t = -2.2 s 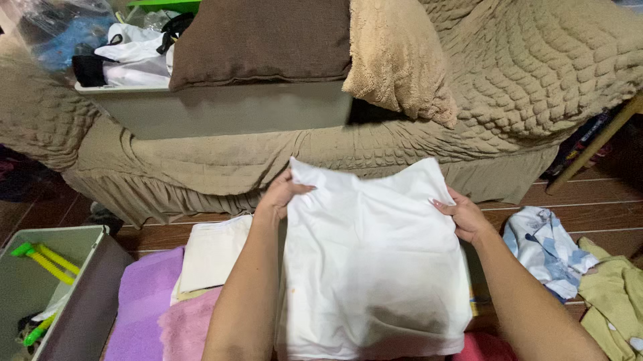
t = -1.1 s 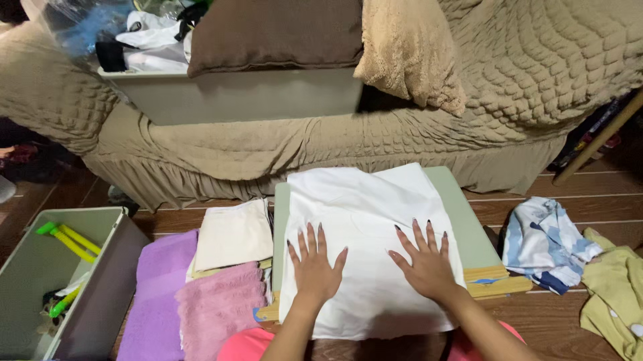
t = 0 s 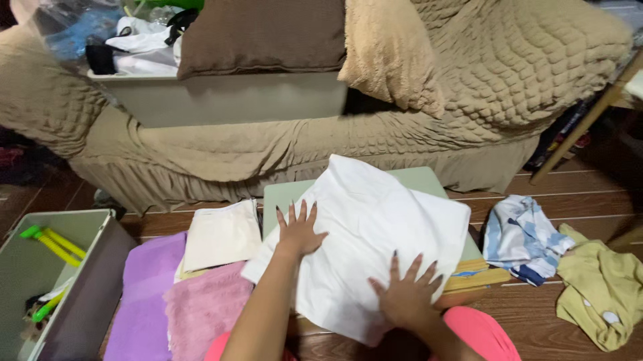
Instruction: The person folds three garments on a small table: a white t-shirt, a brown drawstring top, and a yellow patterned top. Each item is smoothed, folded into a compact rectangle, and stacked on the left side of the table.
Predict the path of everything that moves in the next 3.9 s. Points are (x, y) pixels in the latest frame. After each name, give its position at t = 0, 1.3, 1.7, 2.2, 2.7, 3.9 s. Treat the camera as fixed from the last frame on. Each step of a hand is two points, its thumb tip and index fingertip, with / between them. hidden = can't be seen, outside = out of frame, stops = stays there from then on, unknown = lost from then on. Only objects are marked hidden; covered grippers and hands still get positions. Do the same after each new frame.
white t-shirt: (364, 246) (353, 233) (356, 236) (361, 237) (362, 236) (367, 239)
left hand: (327, 233)/(313, 204) (335, 243)/(329, 214) (338, 247)/(331, 218) (343, 251)/(334, 221) (344, 250)/(335, 221) (305, 250)/(297, 230)
right hand: (372, 279)/(397, 253) (418, 228)/(419, 232) (430, 200)/(438, 187) (426, 179)/(415, 198) (434, 185)/(435, 174) (410, 254)/(435, 232)

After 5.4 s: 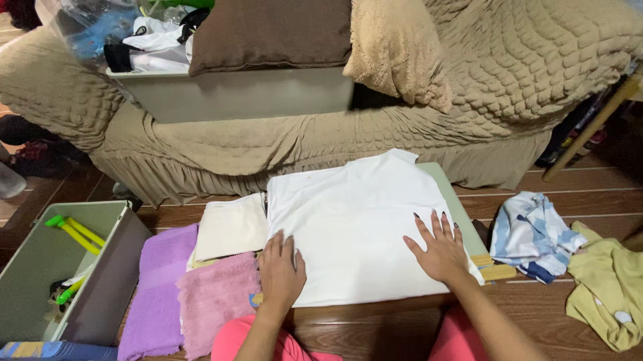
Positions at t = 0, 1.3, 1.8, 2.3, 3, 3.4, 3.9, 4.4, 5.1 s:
white t-shirt: (367, 234) (367, 231) (370, 232) (369, 230) (369, 230) (371, 235) (372, 236) (377, 244) (374, 246)
left hand: (298, 253)/(289, 236) (310, 241)/(286, 219) (289, 260)/(266, 269) (286, 254)/(284, 253) (275, 247)/(267, 245) (282, 232)/(265, 226) (338, 239)/(327, 215) (324, 246)/(304, 219) (340, 215)/(329, 195)
right hand: (405, 239)/(418, 214) (413, 247)/(425, 220) (414, 247)/(428, 222) (362, 265)/(373, 227) (338, 292)/(314, 267) (327, 298)/(317, 282) (389, 252)/(397, 225) (423, 253)/(433, 224) (368, 211)/(376, 189)

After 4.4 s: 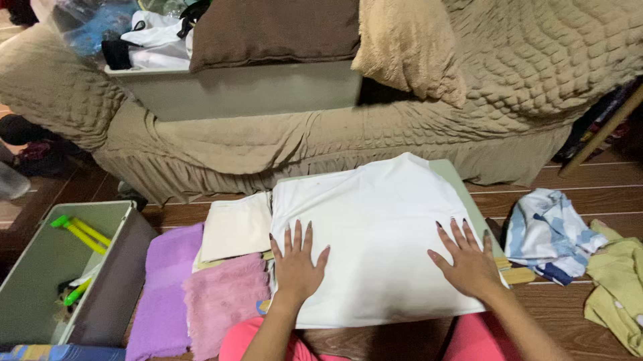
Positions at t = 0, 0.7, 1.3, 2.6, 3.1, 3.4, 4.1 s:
white t-shirt: (383, 246) (379, 247) (378, 250) (376, 247) (373, 249) (374, 246) (389, 147)
left hand: (328, 249)/(307, 222) (343, 216)/(332, 195) (317, 208)/(285, 194) (292, 203)/(272, 198) (284, 200)/(277, 198) (281, 191)/(278, 192) (260, 155)/(260, 145)
right hand: (430, 254)/(440, 224) (373, 211)/(380, 189) (411, 210)/(431, 191) (420, 193)/(439, 187) (419, 179)/(431, 188) (427, 177)/(436, 179) (516, 140)/(514, 119)

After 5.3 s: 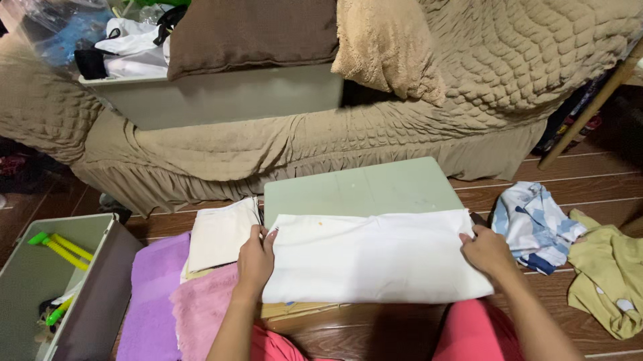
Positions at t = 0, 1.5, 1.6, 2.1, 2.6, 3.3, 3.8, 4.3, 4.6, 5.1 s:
white t-shirt: (374, 258) (368, 247) (365, 249) (366, 246) (366, 249) stops
left hand: (272, 232)/(266, 235) (280, 216)/(271, 215) (281, 218)/(266, 210) (356, 237)/(349, 215) (334, 235)/(319, 214) (295, 232)/(278, 214) (343, 237)/(340, 218) (333, 240)/(318, 218) (310, 238)/(290, 215) (325, 237)/(305, 214)
right hand: (461, 238)/(472, 233) (450, 211)/(462, 208) (442, 210)/(458, 202) (360, 240)/(355, 220) (374, 238)/(386, 213) (411, 234)/(431, 210) (358, 240)/(358, 216) (370, 244)/(378, 218) (407, 239)/(419, 212) (384, 241)/(396, 220)

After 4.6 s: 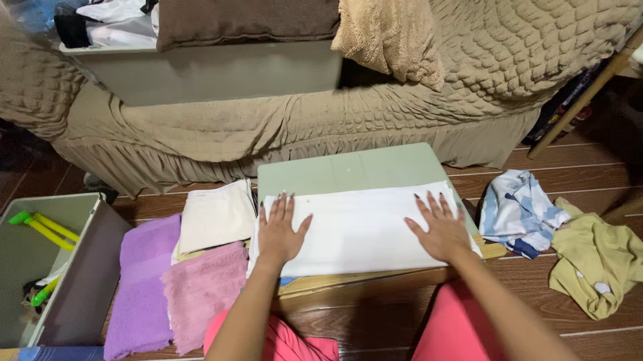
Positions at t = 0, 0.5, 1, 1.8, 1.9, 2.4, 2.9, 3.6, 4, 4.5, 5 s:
left hand: (310, 218)/(289, 196) (324, 218)/(305, 195) (337, 223)/(323, 199) (317, 214)/(293, 194) (326, 209)/(301, 188) (334, 227)/(322, 204) (304, 223)/(281, 201) (339, 227)/(326, 204) (310, 223)/(292, 199) (346, 207)/(338, 192) (357, 204)/(346, 194)
right hand: (406, 221)/(418, 195) (383, 223)/(395, 202) (365, 229)/(376, 204) (406, 221)/(428, 202) (391, 224)/(412, 203) (373, 235)/(380, 208) (430, 226)/(444, 203) (366, 230)/(371, 205) (411, 220)/(424, 195) (410, 248)/(419, 236) (380, 264)/(395, 254)

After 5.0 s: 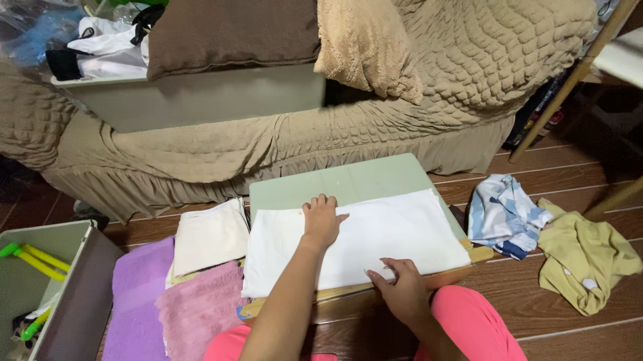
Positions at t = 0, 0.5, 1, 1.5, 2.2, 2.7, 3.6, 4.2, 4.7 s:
white t-shirt: (354, 244) (350, 242) (351, 242) (316, 243) (298, 247) stops
left hand: (345, 216)/(333, 206) (393, 247)/(374, 220) (440, 277)/(404, 233) (380, 247)/(377, 236) (307, 264)/(291, 267) (302, 241)/(299, 221) (276, 237)/(256, 221) (302, 235)/(292, 207) (296, 225)/(281, 205)
right hand: (370, 274)/(385, 263) (434, 248)/(473, 240) (436, 231)/(448, 225) (348, 216)/(356, 198) (248, 287)/(267, 265) (298, 247)/(293, 231) (316, 235)/(329, 210) (306, 244)/(305, 215) (304, 259)/(318, 230)

